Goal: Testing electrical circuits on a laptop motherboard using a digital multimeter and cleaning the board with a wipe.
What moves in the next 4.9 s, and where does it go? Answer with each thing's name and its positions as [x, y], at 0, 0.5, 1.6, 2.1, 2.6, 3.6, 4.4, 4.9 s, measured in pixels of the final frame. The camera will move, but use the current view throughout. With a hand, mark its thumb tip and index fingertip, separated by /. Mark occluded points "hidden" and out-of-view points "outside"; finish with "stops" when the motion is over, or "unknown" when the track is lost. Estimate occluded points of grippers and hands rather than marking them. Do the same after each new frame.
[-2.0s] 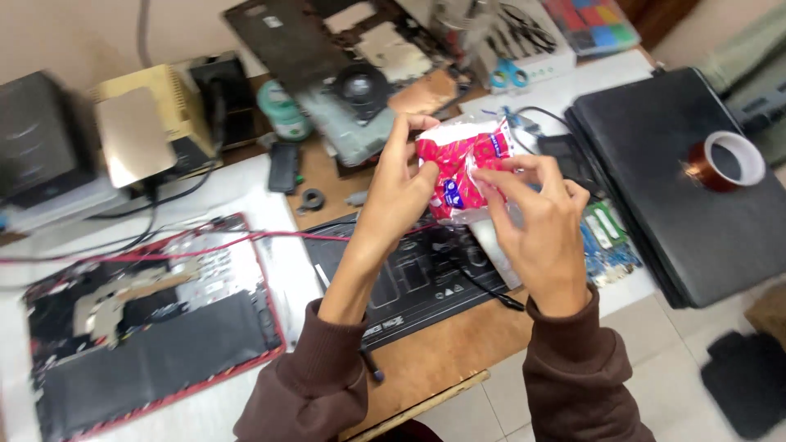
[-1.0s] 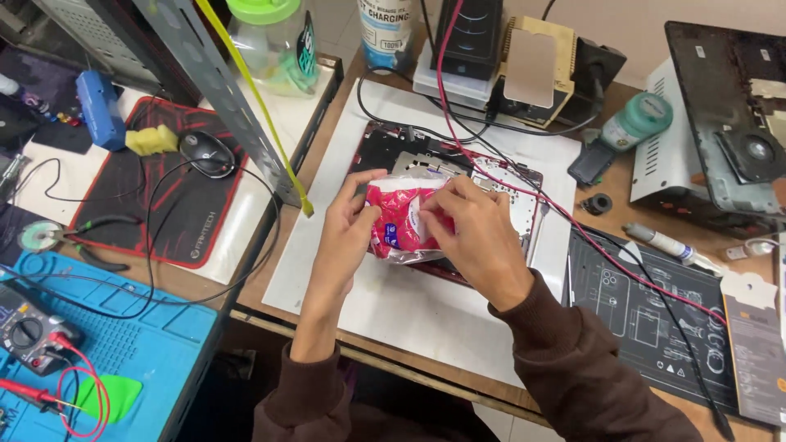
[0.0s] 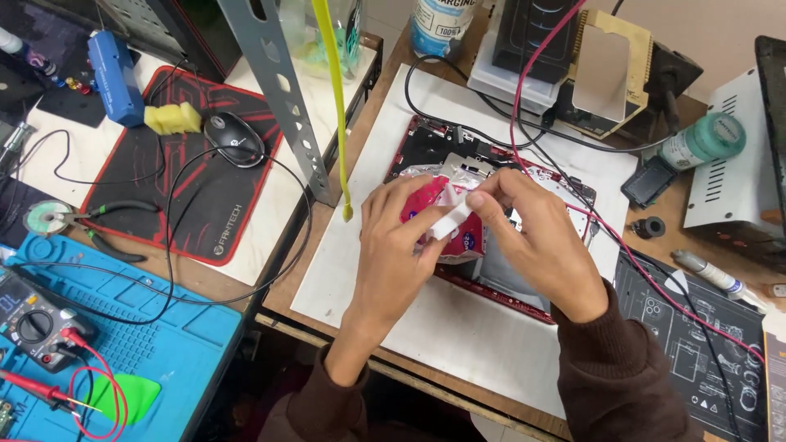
pink plastic tissue pack: [442, 219] [429, 247] [375, 255] [375, 255] hidden hidden hidden hidden
white tissue wipe: [452, 216] [397, 209] outside outside outside outside outside outside
left hand: [439, 226]/[455, 197] [377, 230]/[387, 206] outside outside outside outside outside outside
right hand: [472, 196]/[477, 214] [429, 229]/[443, 215] [63, 410]/[93, 404] [19, 429]/outside outside outside outside outside

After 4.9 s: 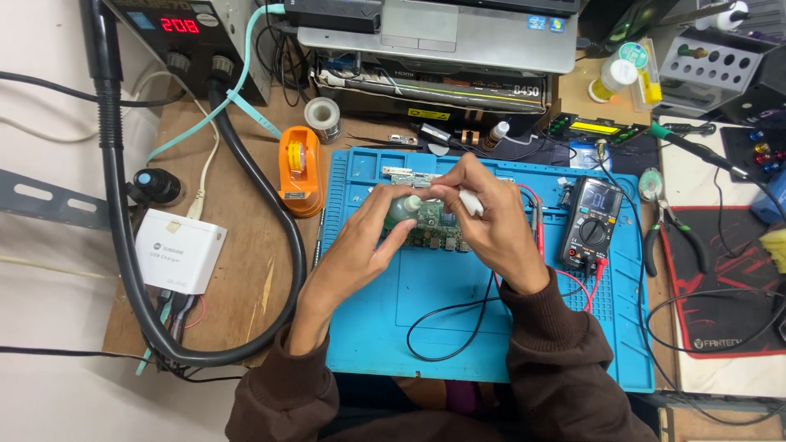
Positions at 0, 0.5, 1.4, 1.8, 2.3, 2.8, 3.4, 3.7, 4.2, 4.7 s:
white tissue wipe: [470, 203] [485, 194] [436, 205] [432, 206] [436, 206] [447, 188] [448, 189] [446, 188] [428, 205] [408, 216]
small bottle of green liquid: [403, 209] [391, 197] [399, 204] [393, 205] [397, 205] [379, 171] [360, 146] [362, 152] stops
left hand: [413, 223]/[419, 195] [404, 211]/[399, 176] [401, 213]/[408, 186] [394, 213]/[404, 189] [400, 214]/[406, 189] [391, 181]/[384, 156] [368, 156]/[360, 133] [369, 163]/[362, 135] [390, 235]/[381, 209] [397, 241]/[393, 184]
right hand: [429, 187]/[430, 190] [491, 183]/[464, 179] [444, 211]/[440, 180] [441, 211]/[436, 185] [441, 212]/[437, 186] [453, 194]/[450, 165] [454, 195]/[458, 164] [453, 195]/[461, 166] [433, 219]/[427, 195] [431, 225]/[417, 226]

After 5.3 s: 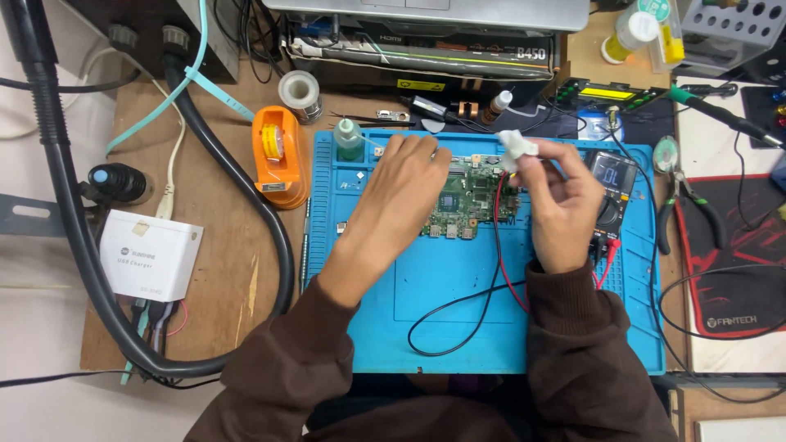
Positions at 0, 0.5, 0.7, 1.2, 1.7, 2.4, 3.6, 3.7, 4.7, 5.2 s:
white tissue wipe: [516, 149] [554, 135] [570, 133] [576, 133] [458, 200] [448, 238] [429, 235] [429, 235] [462, 193] [454, 191]
small bottle of green liquid: [348, 139] [348, 139] [348, 139] [348, 139] [348, 139] [348, 139] [348, 139] [348, 139] [351, 135] [400, 190]
green laptop motherboard: [452, 196] [456, 195] [467, 203] [448, 215] [436, 222] [431, 208] [426, 187] stops
left hand: [419, 185]/[443, 159] [428, 177]/[440, 150] [447, 170]/[446, 177] [410, 198]/[419, 201] [406, 205]/[410, 203] [409, 263]/[396, 205] [391, 250]/[387, 219] [391, 251]/[387, 219] [365, 145]/[347, 115] [396, 201]/[419, 151]
right hand: [523, 159]/[518, 142] [565, 147]/[562, 129] [581, 144]/[578, 127] [587, 144]/[584, 127] [473, 204]/[467, 191] [468, 250]/[449, 246] [443, 238]/[435, 248] [442, 241]/[435, 253] [472, 192]/[468, 165] [471, 198]/[455, 171]

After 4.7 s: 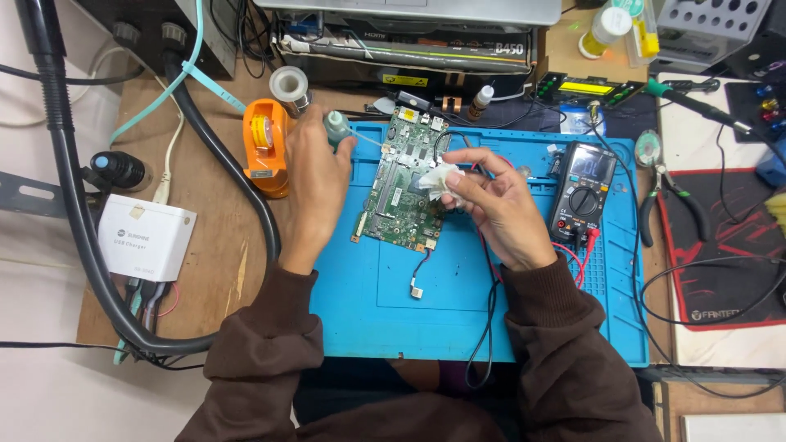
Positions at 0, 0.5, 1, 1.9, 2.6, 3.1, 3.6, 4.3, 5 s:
white tissue wipe: [438, 180] [432, 179] [426, 185] [422, 184] [445, 179] [417, 216] [411, 218] [412, 216] [472, 177]
small bottle of green liquid: [336, 128] [377, 175] [379, 173] [350, 155] [339, 124] stops
left hand: [349, 137]/[332, 109] [373, 187]/[393, 137] [366, 185]/[388, 162] [360, 167]/[364, 132] [343, 135]/[333, 104] [382, 237]/[388, 197] [381, 235]/[383, 192] [381, 236]/[387, 178] [328, 199]/[325, 186]
right hand: [447, 178]/[446, 155] [447, 184]/[435, 161] [436, 190]/[427, 168] [435, 190]/[427, 166] [451, 186]/[454, 156] [428, 224]/[418, 217] [429, 218]/[422, 223] [430, 211]/[425, 222] [479, 181]/[469, 165]

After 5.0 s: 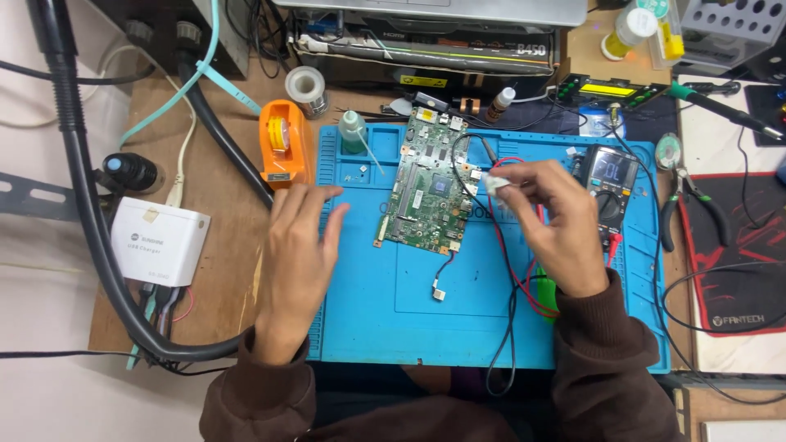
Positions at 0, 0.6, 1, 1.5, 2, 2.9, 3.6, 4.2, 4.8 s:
white tissue wipe: [495, 184] [388, 181] [359, 174] [365, 169] [365, 156] [337, 176] [340, 152] [362, 162] [366, 173]
left hand: [346, 205]/[343, 192] [326, 168]/[333, 165] [318, 193]/[325, 185] [317, 194]/[327, 181] [316, 192]/[329, 183] [311, 186]/[320, 179] [304, 187]/[320, 179] [330, 176]/[334, 169] [342, 180]/[338, 175]
right hand: [502, 188]/[492, 171] [400, 185]/[389, 178] [371, 181]/[360, 173] [377, 178]/[368, 167] [372, 162]/[370, 155] [346, 181]/[355, 188] [350, 156]/[346, 154] [368, 158]/[359, 158] [370, 166]/[364, 176]

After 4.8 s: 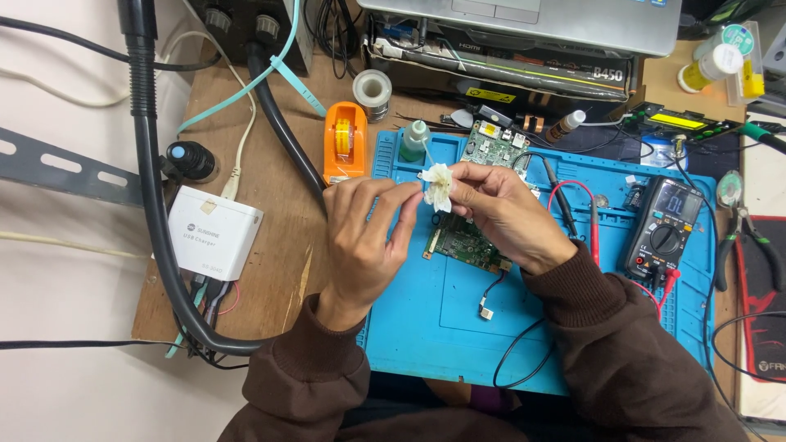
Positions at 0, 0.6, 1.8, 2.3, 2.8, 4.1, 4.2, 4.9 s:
white tissue wipe: [437, 185] [462, 160] [490, 161] [493, 163] [500, 169] [495, 173] [497, 172] [418, 176]
left hand: [418, 193]/[418, 187] [389, 208]/[414, 201] [392, 198]/[417, 192] [391, 191]/[417, 180] [388, 190]/[406, 189] [378, 208]/[401, 190] [383, 209]/[413, 189] [375, 208]/[397, 187]
right hand: [442, 179]/[434, 188] [468, 161]/[464, 156] [500, 156]/[484, 156] [507, 157]/[493, 156] [513, 161]/[497, 164] [510, 166]/[491, 165] [510, 164]/[493, 163] [421, 190]/[425, 190]

